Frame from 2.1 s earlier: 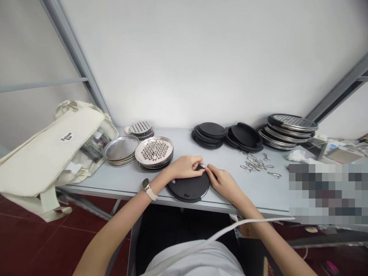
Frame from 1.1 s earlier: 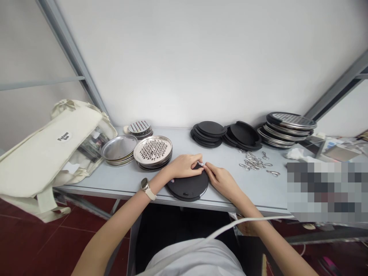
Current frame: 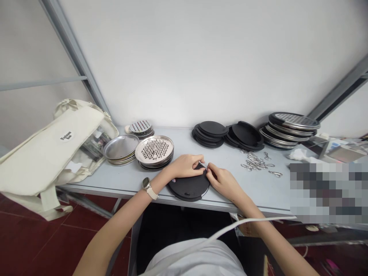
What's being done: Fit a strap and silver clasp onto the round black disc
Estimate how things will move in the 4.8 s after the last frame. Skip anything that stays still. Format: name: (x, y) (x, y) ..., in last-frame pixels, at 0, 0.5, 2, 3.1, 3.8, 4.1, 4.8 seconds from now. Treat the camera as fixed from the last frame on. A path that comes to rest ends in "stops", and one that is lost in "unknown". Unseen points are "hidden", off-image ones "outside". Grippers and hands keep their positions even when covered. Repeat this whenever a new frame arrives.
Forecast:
round black disc: (189, 182) (189, 183) (187, 180) (188, 175) stops

